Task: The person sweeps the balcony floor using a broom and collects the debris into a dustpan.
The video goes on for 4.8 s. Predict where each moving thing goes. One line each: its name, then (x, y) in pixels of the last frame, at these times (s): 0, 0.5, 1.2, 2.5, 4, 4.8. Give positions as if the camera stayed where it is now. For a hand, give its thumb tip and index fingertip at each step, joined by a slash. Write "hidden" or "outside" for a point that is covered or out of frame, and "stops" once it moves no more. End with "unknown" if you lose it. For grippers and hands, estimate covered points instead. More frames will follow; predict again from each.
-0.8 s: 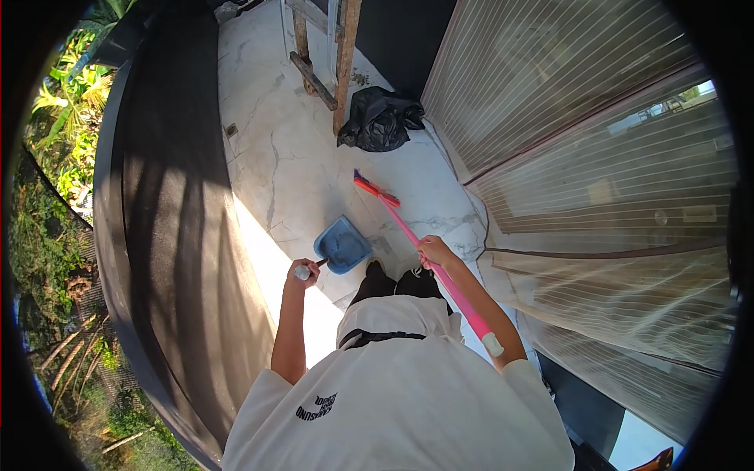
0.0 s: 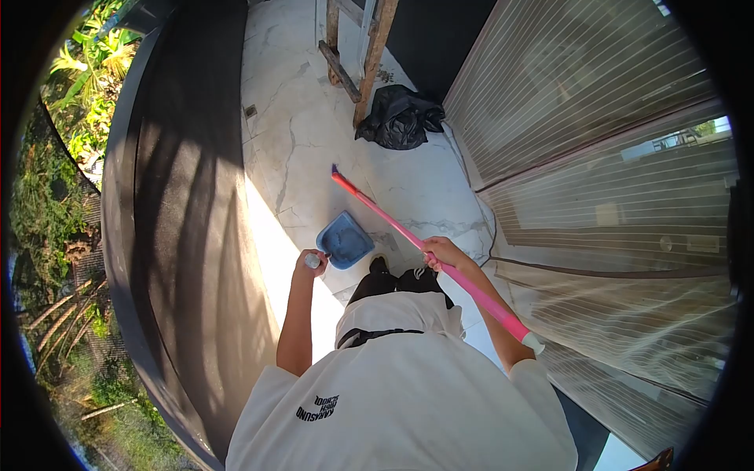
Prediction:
pink broom with red head: (424, 247) (392, 257) (388, 239) (457, 234) (567, 226) (566, 226)
blue long-handled dustpan: (343, 241) (330, 252) (320, 256) (329, 242) (463, 192) (444, 171)
left hand: (318, 251)/(318, 253) (311, 264)/(317, 264) (299, 277)/(300, 279) (300, 276)/(301, 279) (415, 205)/(413, 205) (419, 186)/(418, 188)
right hand: (422, 248)/(422, 249) (382, 256)/(384, 253) (379, 242)/(379, 240) (455, 228)/(457, 234) (585, 219)/(584, 216) (709, 271)/(702, 270)

